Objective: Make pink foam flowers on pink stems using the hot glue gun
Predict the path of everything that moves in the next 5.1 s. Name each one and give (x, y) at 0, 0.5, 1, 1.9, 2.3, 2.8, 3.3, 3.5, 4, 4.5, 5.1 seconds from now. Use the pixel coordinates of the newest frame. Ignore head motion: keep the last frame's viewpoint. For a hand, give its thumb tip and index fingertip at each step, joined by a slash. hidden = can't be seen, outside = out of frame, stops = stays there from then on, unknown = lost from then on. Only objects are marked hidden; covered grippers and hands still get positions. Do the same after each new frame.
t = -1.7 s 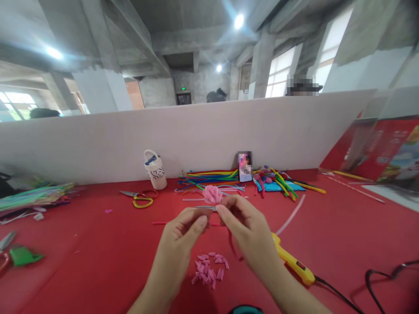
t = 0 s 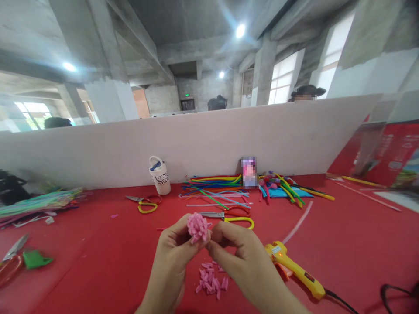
pink foam flower on pink stem: (199, 228) (206, 253) (203, 256) (197, 224) (197, 223) (217, 201) (207, 220) (221, 215) (222, 233) (219, 237) (250, 214)
left hand: (213, 235)/(206, 236) (208, 247)/(216, 243) (214, 247)/(212, 262) (205, 234)/(202, 234) (204, 234)/(202, 236) (200, 219)/(199, 235) (219, 234)/(213, 236) (208, 238)/(204, 252) (212, 245)/(209, 262) (225, 254)/(219, 266) (208, 284)/(201, 285)
right hand: (210, 242)/(216, 254) (211, 242)/(205, 247) (213, 248)/(206, 266) (199, 248)/(208, 256) (201, 247)/(209, 253) (218, 220)/(221, 223) (219, 241)/(225, 252) (226, 240)/(230, 246) (237, 263)/(239, 267) (231, 261)/(237, 279) (258, 240)/(266, 253)

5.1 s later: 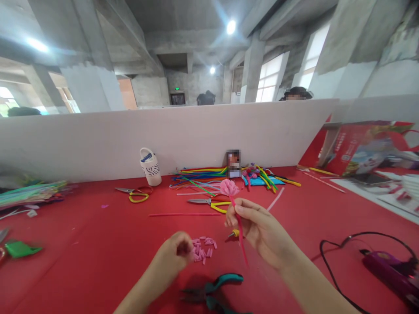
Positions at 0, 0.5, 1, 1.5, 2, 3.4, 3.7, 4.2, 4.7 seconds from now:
pink foam flower on pink stem: (229, 189) (208, 210) (235, 189) (210, 235) (200, 241) (193, 243) (173, 231) (190, 246) (192, 250)
teal-handled needle-nose pliers: (213, 293) (213, 293) (213, 293) (213, 293) (213, 293) (212, 295) (238, 258) (238, 277) (235, 243)
left hand: (196, 251)/(190, 251) (208, 226)/(211, 219) (188, 224)/(197, 241) (189, 233)/(196, 230) (196, 246)/(191, 234) (190, 245)/(191, 235) (174, 233)/(173, 226) (192, 254)/(188, 240) (195, 257)/(191, 242)
right hand: (233, 207)/(239, 216) (217, 227)/(220, 235) (236, 208)/(238, 213) (215, 238)/(211, 234) (212, 241)/(210, 234) outside/(218, 301) (241, 265)/(235, 270) (245, 302)/(231, 287) (255, 281)/(231, 260)

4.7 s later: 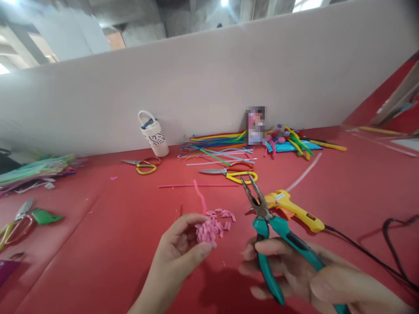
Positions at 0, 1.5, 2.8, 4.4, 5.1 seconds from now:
pink foam flower on pink stem: (208, 231) (208, 236) (208, 241) (211, 243) (211, 245)
teal-handled needle-nose pliers: (272, 227) (268, 258) (267, 253) hidden (269, 253)
left hand: (213, 241)/(206, 221) (210, 245)/(207, 225) (207, 247)/(209, 229) (219, 249)/(214, 231) (213, 248)/(213, 235)
right hand: (309, 284)/(267, 251) (286, 271)/(274, 277) (278, 260)/(269, 264) unknown

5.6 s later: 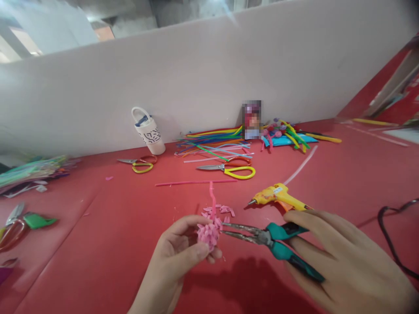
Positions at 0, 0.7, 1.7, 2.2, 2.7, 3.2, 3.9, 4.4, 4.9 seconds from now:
pink foam flower on pink stem: (209, 234) (210, 238) (207, 237) (204, 230) (195, 216) (226, 209) (234, 174) (231, 177) (240, 179)
teal-handled needle-nose pliers: (276, 240) (268, 243) (264, 246) (279, 233) (239, 276) (266, 256) stops
left hand: (213, 243)/(211, 224) (217, 246)/(211, 228) (218, 240)/(209, 231) (211, 237)/(205, 221) (187, 215)/(194, 209) (221, 241)/(231, 200) (240, 183)/(242, 197) (235, 187)/(237, 196) (248, 186)/(244, 200)
right hand: (288, 248)/(278, 243) (278, 253)/(259, 246) (297, 259)/(270, 246) (289, 244)/(279, 237) (248, 281)/(246, 274) (244, 214)/(226, 193) (244, 189)/(242, 221) (240, 198)/(244, 225) (241, 199)/(239, 215)

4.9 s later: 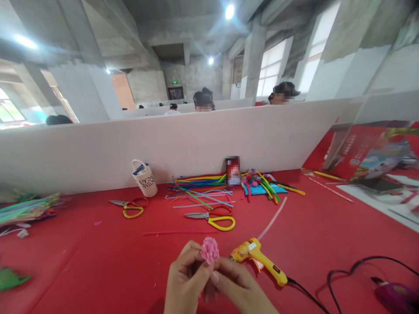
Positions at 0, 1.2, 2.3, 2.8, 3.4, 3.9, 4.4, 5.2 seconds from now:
pink foam flower on pink stem: (210, 250) outside (224, 249) (217, 244) (195, 257) (177, 244) (174, 236) (174, 240)
right hand: (208, 273)/(207, 288) (217, 296)/(206, 300) (225, 272)/(226, 288) (227, 259)/(230, 272) (206, 269)/(210, 285) (204, 285)/(198, 278) (213, 254)/(210, 242) (208, 282)/(216, 295)

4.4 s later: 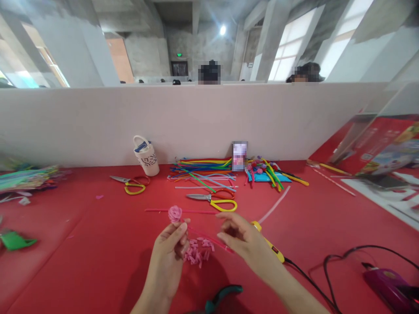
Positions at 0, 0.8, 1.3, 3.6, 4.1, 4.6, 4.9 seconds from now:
pink foam flower on pink stem: (175, 215) (175, 217) (196, 220) (173, 195) stops
left hand: (188, 225)/(187, 226) (179, 220)/(180, 222) (198, 232)/(196, 242) unknown
right hand: (219, 234)/(215, 223) (213, 259)/(220, 270) (210, 231)/(224, 248) (166, 184)/(168, 180) (167, 179)/(169, 175) (177, 245)/(181, 247) (205, 209)/(202, 211)

